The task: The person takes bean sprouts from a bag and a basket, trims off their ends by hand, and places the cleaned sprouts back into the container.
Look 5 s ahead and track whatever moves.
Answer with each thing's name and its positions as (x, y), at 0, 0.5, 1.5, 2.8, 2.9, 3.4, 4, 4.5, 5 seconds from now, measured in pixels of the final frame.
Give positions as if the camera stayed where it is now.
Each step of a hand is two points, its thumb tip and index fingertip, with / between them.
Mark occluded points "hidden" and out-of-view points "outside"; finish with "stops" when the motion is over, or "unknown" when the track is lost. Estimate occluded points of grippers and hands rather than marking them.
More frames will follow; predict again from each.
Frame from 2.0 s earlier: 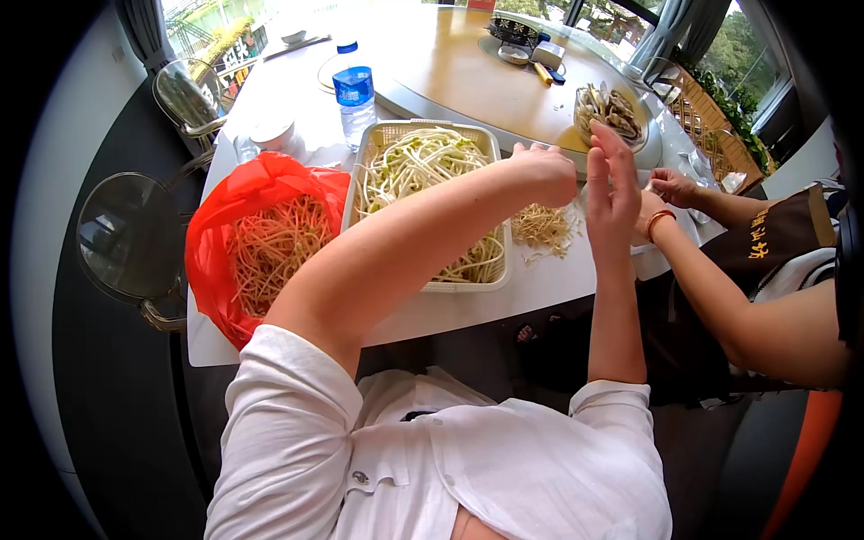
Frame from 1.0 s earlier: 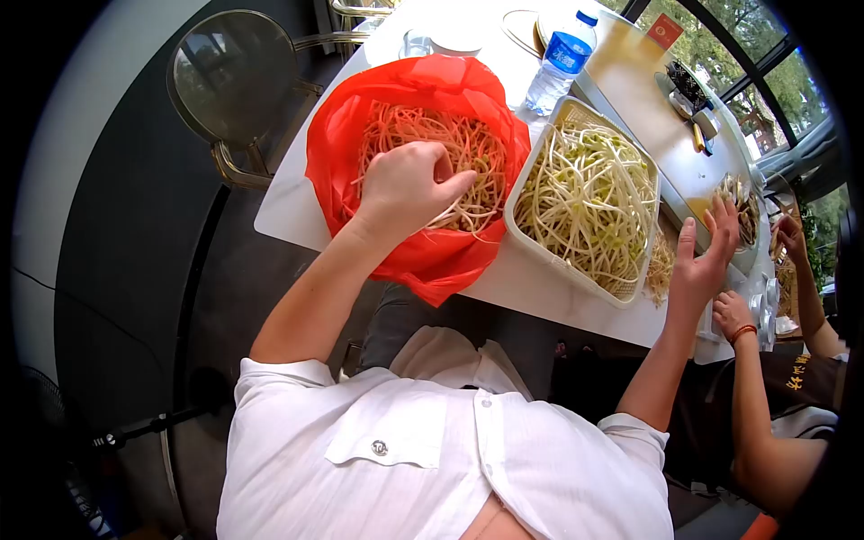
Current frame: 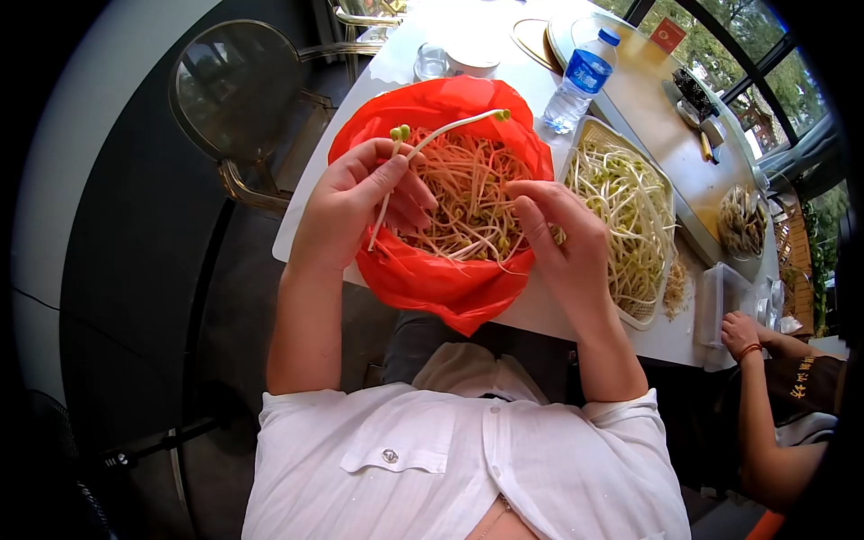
small bunch of bean sprouts: (409, 154) (458, 173) (535, 194) hidden hidden hidden hidden hidden hidden
small bunch of bean sprouts: hidden hidden hidden hidden hidden (477, 137) (500, 171) (627, 179) hidden
left hand: (400, 152)/(416, 162) (435, 146)/(462, 145) (484, 237)/(493, 239) (489, 165)/(475, 165) (484, 173)/(465, 174) (477, 150)/(480, 168) (498, 174)/(534, 178) (627, 195)/(624, 211) (627, 187)/(604, 173)
right hand: (520, 205)/(519, 193) (484, 173)/(467, 171) (548, 187)/(550, 182) (704, 285)/(713, 271) (700, 284)/(712, 269) (702, 265)/(705, 254) (540, 256)/(542, 235) (552, 306)/(546, 287) (569, 339)/(559, 331)

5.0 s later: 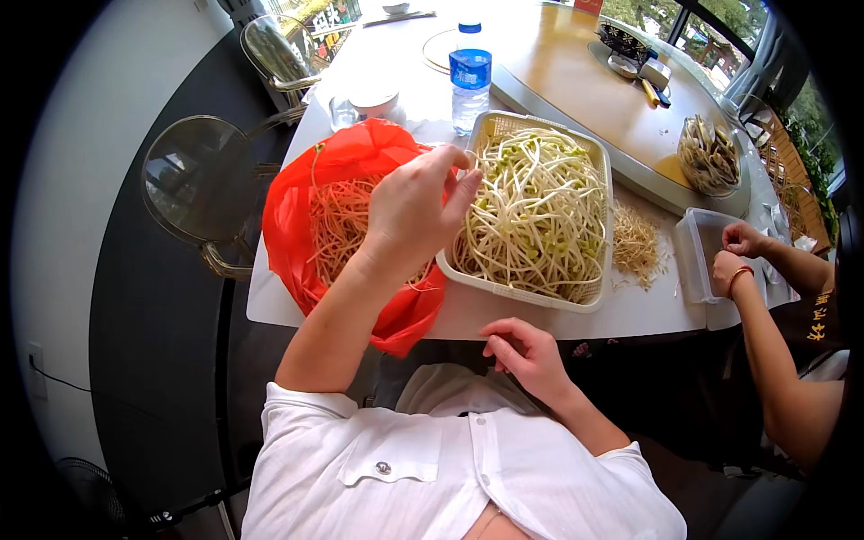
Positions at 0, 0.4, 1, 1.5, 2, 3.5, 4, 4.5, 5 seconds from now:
single long bean sprout: (315, 170) (315, 177) (334, 192) (471, 214) hidden hidden hidden hidden hidden
small bunch of bean sprouts: hidden hidden hidden hidden hidden (344, 179) (381, 217) (503, 267) (563, 167)
left hand: (478, 175)/(459, 171) (309, 190)/(302, 198) (337, 191)/(366, 196) (492, 224)/(510, 232) (547, 182)/(532, 167) (342, 173)/(344, 177) (383, 213)/(395, 214) (509, 267)/(511, 260) (575, 160)/(561, 165)
right hand: (494, 341)/(483, 335) (458, 361)/(452, 352) (447, 328)/(442, 302) (529, 272)/(531, 258) (643, 230)/(644, 217) (633, 212)/(631, 200) (451, 230)/(443, 206) (530, 256)/(528, 236) (672, 242)/(675, 229)

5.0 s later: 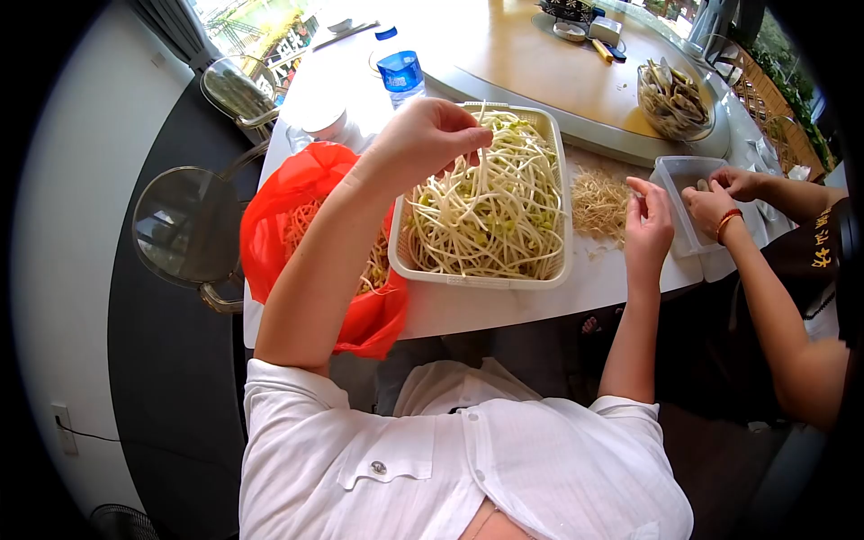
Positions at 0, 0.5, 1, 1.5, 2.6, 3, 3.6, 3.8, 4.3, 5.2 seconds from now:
small bunch of bean sprouts: hidden hidden hidden (300, 217) (279, 238) (303, 257) (447, 129) (471, 140) hidden hidden
left hand: (490, 136)/(481, 144) (346, 136)/(343, 139) (343, 212)/(337, 218) (276, 199)/(272, 201) (282, 236)/(300, 229) (298, 244)/(326, 248) (451, 107)/(467, 109) (478, 112)/(477, 112) (344, 184)/(341, 182) (292, 202)/(297, 205)
right hand: (636, 196)/(636, 181) (614, 209)/(615, 190) (600, 202)/(600, 182) (568, 195)/(562, 173) (301, 241)/(290, 225) (329, 231)/(320, 218) (617, 189)/(629, 165) unknown

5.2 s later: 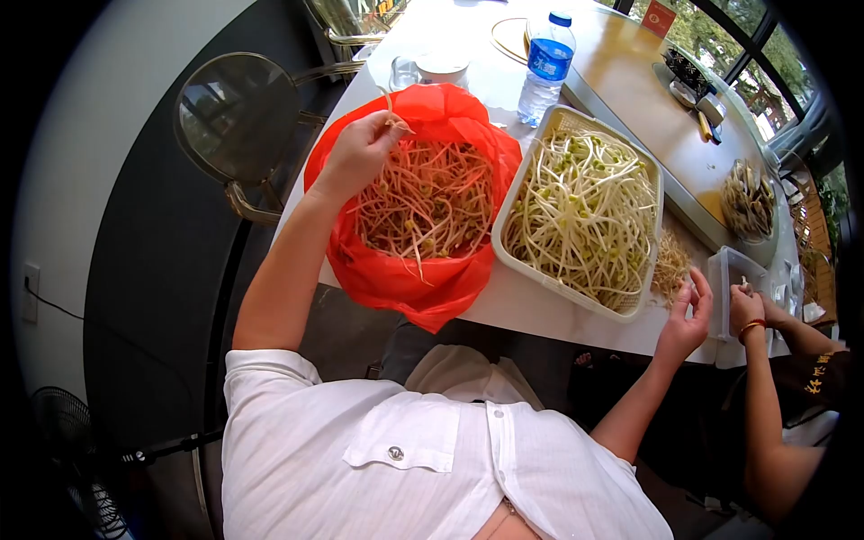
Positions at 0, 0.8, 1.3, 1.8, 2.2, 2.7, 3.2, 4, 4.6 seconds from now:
small bunch of bean sprouts: (397, 130) (407, 139) (644, 219) (712, 315) (713, 292) (707, 293) (694, 290) (698, 295) (697, 298)
left hand: (404, 128)/(403, 133) (406, 108)/(426, 106) (672, 189)/(675, 182) (718, 302)/(708, 293) (722, 294)/(716, 306) (712, 293)/(709, 306) (701, 297)/(701, 299) (697, 303)/(694, 310) (698, 303)/(699, 308)
right hand: (686, 287)/(693, 272) (470, 169)/(501, 116) (620, 254)/(609, 263) (709, 319)/(697, 319) (706, 313)/(688, 307) (723, 294)/(734, 284) (728, 295)/(736, 286) (719, 298)/(726, 297) (717, 298)/(721, 289)

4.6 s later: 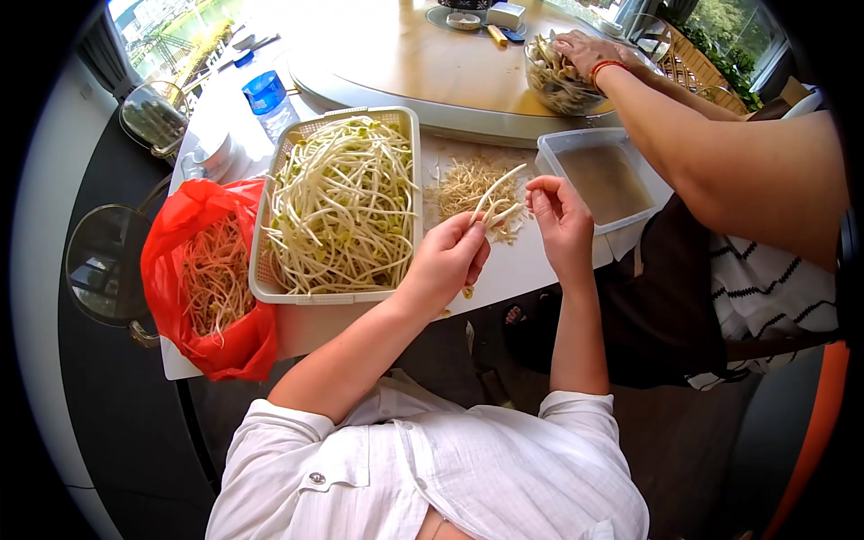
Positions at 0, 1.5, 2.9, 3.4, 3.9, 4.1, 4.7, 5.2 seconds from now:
handful of bean sprouts: hidden hidden hidden hidden (205, 250) (189, 241) (122, 232) (189, 256)
left hand: (484, 224)/(498, 226) (263, 134)/(274, 124) (208, 266)/(229, 229) (210, 268)/(224, 245) (190, 259)/(198, 238) (181, 250)/(182, 225) (125, 235)/(126, 217) (190, 263)/(195, 249)
right hand: (529, 198)/(526, 187) (500, 191)/(501, 178) (430, 196)/(426, 183) (447, 211)/(443, 198) (424, 212)/(420, 198) (412, 214)/(405, 200) (208, 290)/(196, 280) (198, 284)/(202, 256)

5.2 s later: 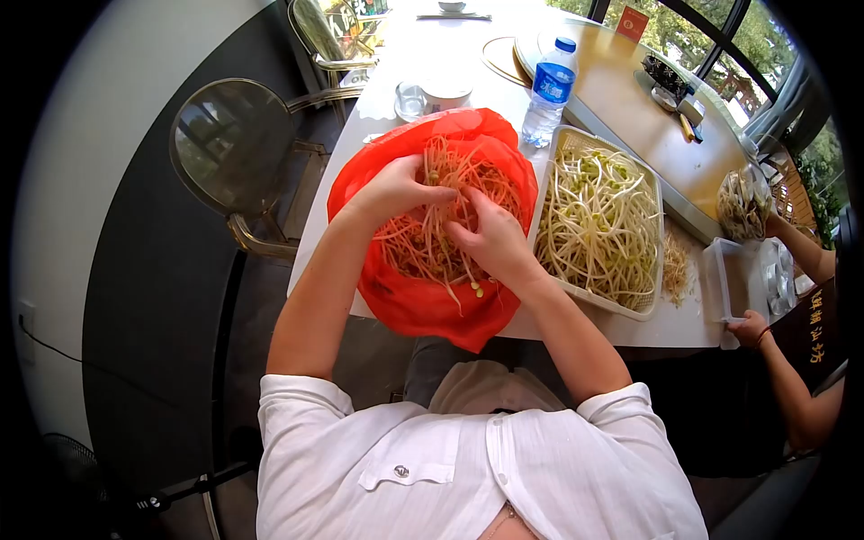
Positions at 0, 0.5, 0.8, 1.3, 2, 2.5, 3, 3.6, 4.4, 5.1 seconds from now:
handful of bean sprouts: (448, 182) (442, 188) (475, 172) (479, 174) (527, 169) (515, 149) (485, 175) (467, 190) (463, 176) (427, 203)
left hand: (456, 192)/(451, 179) (425, 182)/(438, 166) (407, 172)/(402, 154) (479, 187)/(482, 175) (465, 175)/(449, 145) (508, 175)/(499, 166) (473, 194)/(486, 202) (460, 200)/(469, 214) (456, 182)/(468, 198) (434, 214)/(440, 217)
right hand: (451, 220)/(459, 191) (446, 195)/(444, 185) (459, 196)/(461, 177) (489, 184)/(487, 155) (525, 161)/(522, 142) (514, 145)/(505, 139) (559, 123)/(545, 116) (519, 192)/(503, 168) (519, 161)/(511, 155) (705, 236)/(706, 224)

